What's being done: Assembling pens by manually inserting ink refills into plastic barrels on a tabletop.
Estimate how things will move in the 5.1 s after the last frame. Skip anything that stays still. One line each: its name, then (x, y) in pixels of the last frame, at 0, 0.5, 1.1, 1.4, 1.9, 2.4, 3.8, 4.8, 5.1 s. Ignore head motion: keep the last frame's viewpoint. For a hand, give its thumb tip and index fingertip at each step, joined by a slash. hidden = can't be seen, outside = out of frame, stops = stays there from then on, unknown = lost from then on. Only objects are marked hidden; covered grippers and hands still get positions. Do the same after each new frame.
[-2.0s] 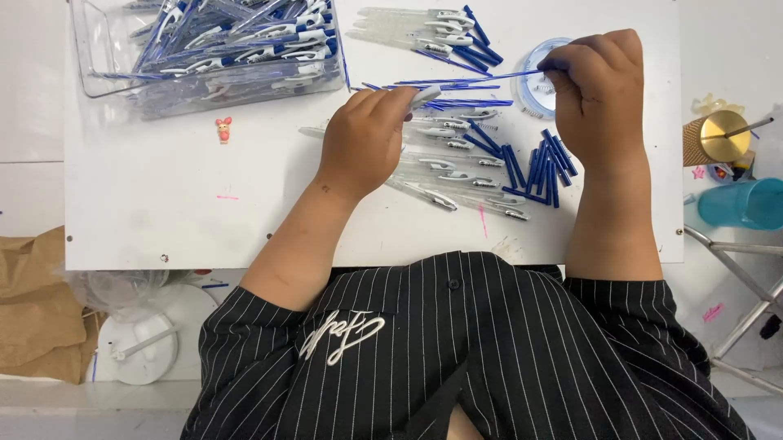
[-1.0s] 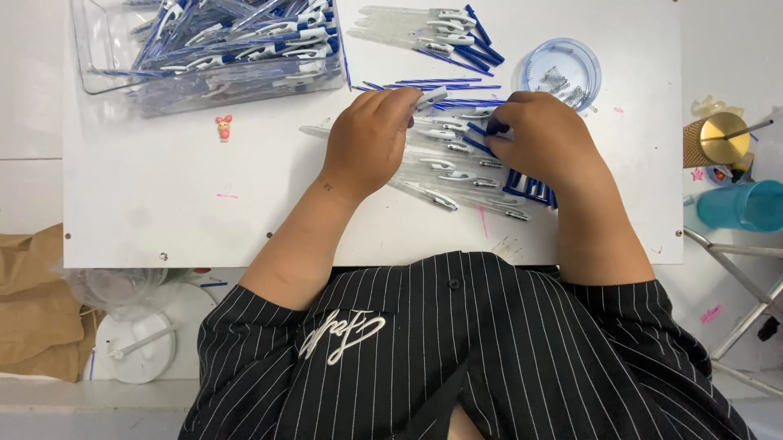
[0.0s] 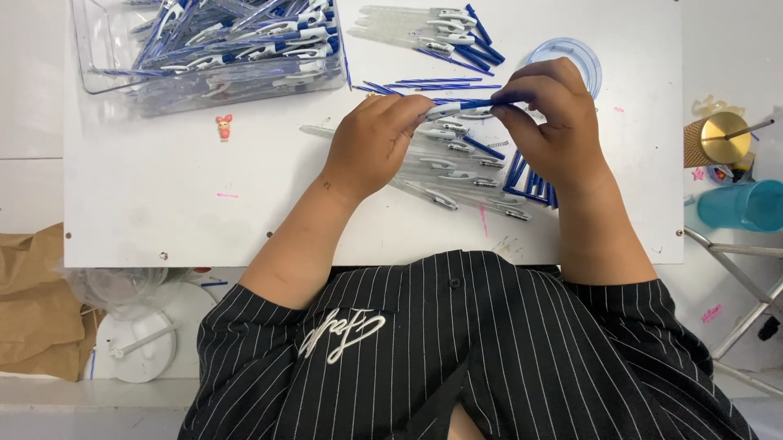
clear pen barrel with white clip: (429, 114) (439, 123) (438, 121) (359, 45) hidden hidden hidden hidden hidden
dark blue pen plunger: (480, 104) (479, 121) (481, 114) hidden hidden hidden hidden hidden hidden
clear pen barrel with white clip: (319, 131) (319, 131) (319, 131) (319, 131) (319, 131) (377, 139) (429, 124) (412, 105) (405, 95)
thin blue ink refill: hidden hidden hidden hidden hidden hidden hidden (457, 89) (476, 82)
left hand: (407, 121)/(424, 118) (420, 129)/(439, 119) (429, 137)/(436, 102) (327, 57)/(350, 45) (306, 66)/(325, 41) (372, 140)/(379, 140) (417, 128)/(421, 123) (401, 114)/(412, 98) (392, 106)/(401, 95)
right hand: (497, 105)/(499, 97) (467, 131)/(472, 119) (489, 112)/(487, 108) (540, 63)/(546, 52) (571, 46)/(572, 43) (566, 75)/(568, 67) (470, 127)/(474, 117) (498, 87)/(498, 79) (520, 73)/(514, 71)

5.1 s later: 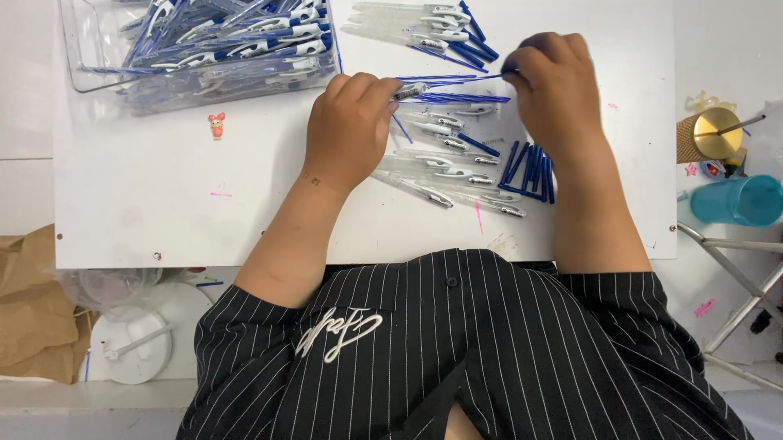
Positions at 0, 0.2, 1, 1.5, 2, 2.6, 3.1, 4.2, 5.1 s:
clear pen barrel with white clip: (400, 93) (400, 94) (402, 101) (414, 109) (389, 87) (408, 100) (421, 109) (421, 111) (426, 115)
thin blue ink refill: (471, 79) (478, 78) (461, 86) (451, 99) hidden hidden hidden hidden hidden
left hand: (387, 104)/(395, 92) (390, 106)/(397, 91) (392, 109)/(400, 94) (407, 118)/(416, 100) (393, 96)/(394, 76) (407, 107)/(409, 89) (414, 116)/(421, 100) (416, 120)/(424, 102) (419, 122)/(425, 104)
right hand: (515, 69)/(509, 68) (529, 67)/(520, 63) (509, 67)/(506, 68) (471, 99)/(461, 89) (506, 119)/(509, 106) (485, 119)/(485, 101) (477, 103)/(474, 93) (483, 100)/(480, 95) (468, 107)/(466, 102)

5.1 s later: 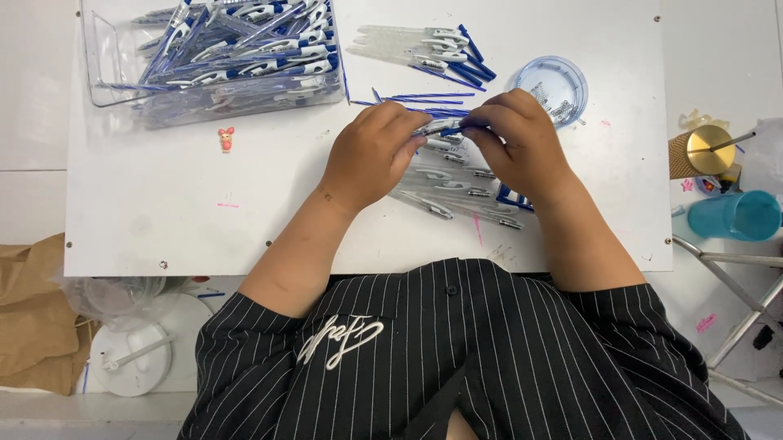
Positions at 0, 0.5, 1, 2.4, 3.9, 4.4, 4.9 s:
clear pen barrel with white clip: (426, 130) (425, 128) (430, 138) (425, 131) (434, 132) (348, 64) hidden
left hand: (419, 136)/(425, 120) (419, 135)/(426, 120) (421, 141)/(429, 128) (425, 135)/(430, 119) (432, 140)/(432, 123) (322, 71)/(340, 51) (340, 70)/(349, 60)
right hand: (466, 123)/(464, 118) (475, 114)/(471, 110) (465, 134)/(458, 123) (486, 112)/(468, 121) (471, 116)/(465, 125) (502, 92)/(505, 79) (531, 120)/(520, 118)

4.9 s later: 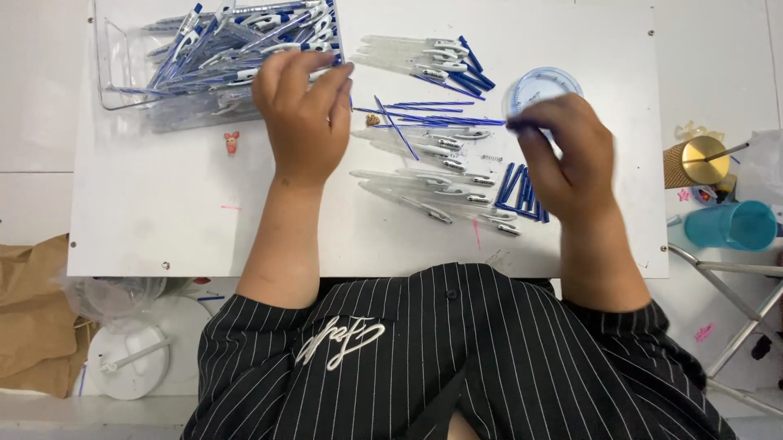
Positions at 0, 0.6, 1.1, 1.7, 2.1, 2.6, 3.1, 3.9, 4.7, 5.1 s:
clear pen barrel with white clip: hidden hidden hidden hidden hidden hidden (411, 143) (419, 132) stops
left hand: (341, 78)/(349, 68) (385, 107)/(393, 98) (397, 127)/(408, 115) (397, 134)/(402, 130) (407, 127)/(408, 115) (406, 142)/(411, 140) (403, 145)/(402, 140) (407, 133)/(410, 130) (407, 132)/(410, 128) (412, 136)/(418, 132)
right hand: (526, 126)/(515, 124) (665, 382)/(670, 395) (609, 104)/(608, 112) (543, 90)/(547, 79) (542, 90)/(549, 82) (540, 99)/(545, 92) (542, 95)/(543, 89) (519, 89)/(513, 87) (480, 120)/(473, 114) (470, 126)/(462, 111)

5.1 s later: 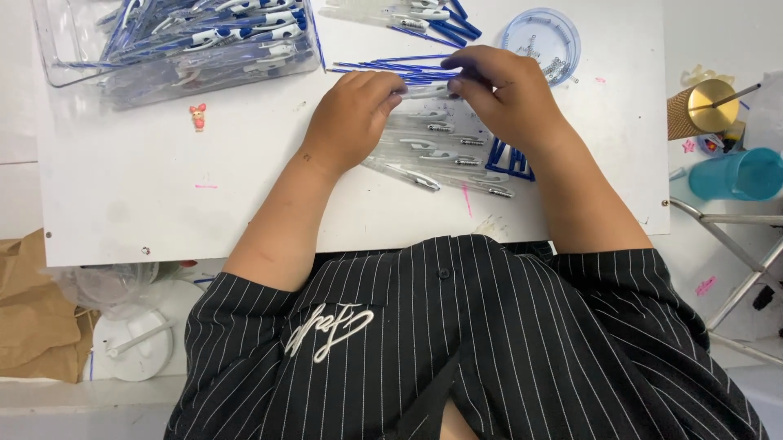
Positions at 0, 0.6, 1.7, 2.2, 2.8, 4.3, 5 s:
clear pen barrel with white clip: (409, 92) (403, 77) (395, 67) (396, 71) (392, 64) (398, 68) (407, 79)
thin blue ink refill: hidden (451, 78) (459, 64) (474, 49) hidden hidden hidden
dark blue pen plunger: hidden hidden hidden hidden hidden (482, 59) (493, 44)
left hand: (395, 98)/(401, 92) (390, 91)/(394, 80) (379, 82)/(385, 77) (380, 83)/(386, 79) (379, 79)/(385, 73) (388, 86)/(391, 75) (395, 92)/(402, 83)
right hand: (457, 81)/(447, 66) (477, 76)/(474, 67) (493, 66)/(493, 60) (522, 39)/(513, 37) (507, 49)/(514, 33) (495, 62)/(484, 55) (486, 54)/(491, 43)

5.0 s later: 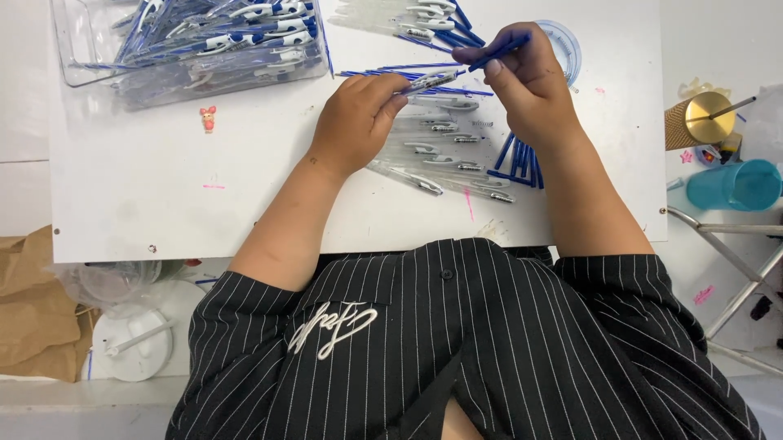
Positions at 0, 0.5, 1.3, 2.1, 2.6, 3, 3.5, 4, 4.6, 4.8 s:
clear pen barrel with white clip: (414, 86) (416, 88) (413, 87) (425, 100) (404, 74) hidden hidden hidden hidden hidden
dark blue pen plunger: (498, 54) (484, 59) (479, 60) (470, 89) hidden hidden hidden hidden hidden hidden
clear pen barrel with white clip: hidden hidden hidden hidden hidden (393, 29) (393, 29) (393, 29) (431, 27) (442, 30)
left hand: (401, 98)/(408, 90) (404, 101)/(411, 91) (404, 101)/(408, 91) (407, 109)/(410, 105) (393, 85)/(394, 77) (206, 8)/outside outside (387, 42)/(402, 51) (407, 38)/(414, 38) (415, 42)/(434, 32)
right hand: (490, 63)/(495, 52) (475, 70)/(477, 62) (485, 63)/(481, 54) (471, 77)/(482, 117) (511, 46)/(502, 35) (618, 3)/outside (572, 27)/(561, 19) (530, 58)/(537, 44) (542, 45)/(529, 38) (515, 54)/(504, 45)

